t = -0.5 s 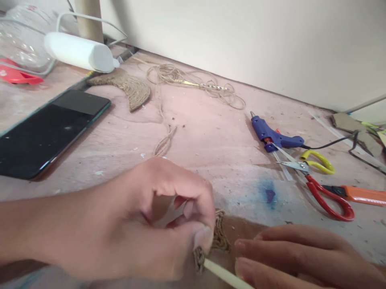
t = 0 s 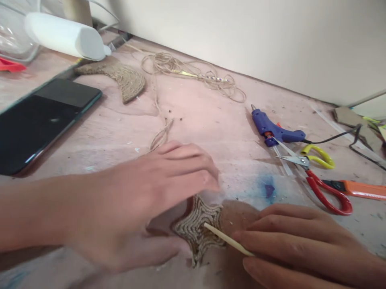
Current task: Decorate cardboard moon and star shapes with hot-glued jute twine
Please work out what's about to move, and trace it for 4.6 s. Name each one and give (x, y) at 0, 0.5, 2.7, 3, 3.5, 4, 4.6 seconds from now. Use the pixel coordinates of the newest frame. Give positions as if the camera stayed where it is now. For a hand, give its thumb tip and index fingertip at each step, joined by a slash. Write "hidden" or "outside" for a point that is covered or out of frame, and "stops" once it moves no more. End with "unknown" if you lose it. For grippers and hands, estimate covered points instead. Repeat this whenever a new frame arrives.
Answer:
twine-covered cardboard star: (200, 227) (200, 230) (204, 231) (204, 231) (206, 231) (210, 235) (202, 215)
wooden stick: hidden (236, 241) hidden hidden hidden (301, 261) (251, 260)
left hand: (202, 245)/(214, 211) (195, 232)/(196, 225) (193, 138)/(156, 164) (204, 245)/(225, 198) (195, 218)/(206, 227) (211, 214)/(212, 219) (207, 165)/(190, 191)

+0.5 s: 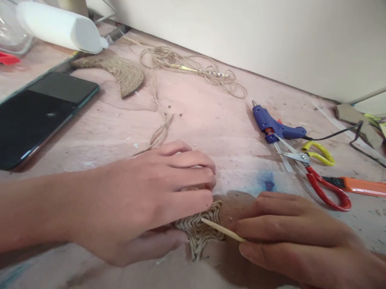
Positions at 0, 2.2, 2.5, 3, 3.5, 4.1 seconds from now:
twine-covered cardboard star: (199, 225) (203, 226) (203, 226) (205, 226) (210, 230) (201, 210)
wooden stick: (235, 236) hidden hidden hidden (300, 254) (249, 254)
left hand: (194, 227)/(195, 221) (193, 133)/(155, 159) (203, 240)/(225, 194) (194, 214)/(205, 223) (210, 210)/(211, 215) (207, 161)/(189, 187)

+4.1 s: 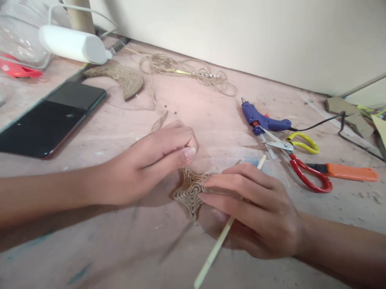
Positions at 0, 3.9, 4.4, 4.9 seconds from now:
twine-covered cardboard crescent moon: (122, 76) (122, 76) (122, 76) (131, 79)
wooden stick: (230, 222) (215, 172) stops
left hand: (193, 148)/(180, 170) (185, 158)/(191, 157) (179, 132)/(178, 127) (136, 89)/(135, 78)

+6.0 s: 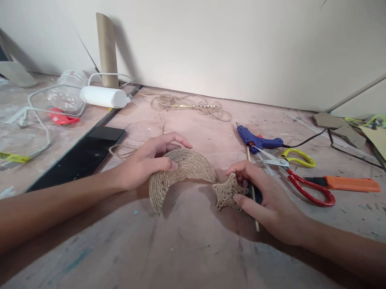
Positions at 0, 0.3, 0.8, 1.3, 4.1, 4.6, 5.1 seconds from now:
twine-covered cardboard star: (229, 193) (253, 189) (249, 209) (240, 233) (227, 211) stops
twine-covered cardboard crescent moon: (179, 166) (192, 154) (198, 226) (191, 234) (185, 225) stops
left hand: (179, 165)/(188, 151) (183, 154)/(184, 149) (183, 282)/(218, 204) (177, 262)/(207, 206) unknown
right hand: (234, 191)/(224, 183) (252, 189)/(241, 173) (249, 215)/(225, 197) (240, 250)/(214, 207) (209, 56)/(216, 49) (216, 52)/(218, 58) (203, 59)/(206, 64)

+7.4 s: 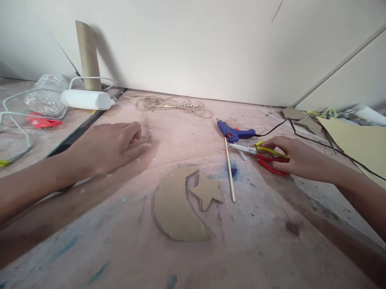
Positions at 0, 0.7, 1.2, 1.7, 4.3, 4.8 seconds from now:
red and yellow scissors: (258, 153) (245, 164) (195, 123) (233, 120) (229, 168) (232, 160)
long jute twine: (147, 138) (128, 121) (187, 136) (177, 133) (177, 154) (160, 147)
clear glue stick: (241, 153) (220, 151) (140, 45) (233, 54) (238, 149) (238, 149)
left hand: (147, 142)/(130, 145) (129, 104)/(113, 116) (185, 136)/(182, 139) (156, 129)/(151, 137) (196, 149)/(180, 171) (182, 132)/(173, 149)
right hand: (269, 161)/(260, 151) (236, 180)/(249, 166) (172, 144)/(199, 129) (206, 137)/(231, 128) (217, 177)/(228, 189) (213, 178)/(240, 181)

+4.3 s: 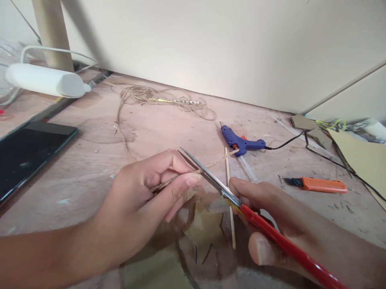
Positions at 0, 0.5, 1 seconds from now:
red and yellow scissors: (240, 206) (244, 192) hidden
long jute twine: (166, 183) (142, 166) (122, 119)
left hand: (195, 174)/(170, 208) (176, 143)/(162, 166) (186, 149)/(189, 148)
right hand: (232, 256)/(234, 231) (219, 234)/(252, 223) unknown

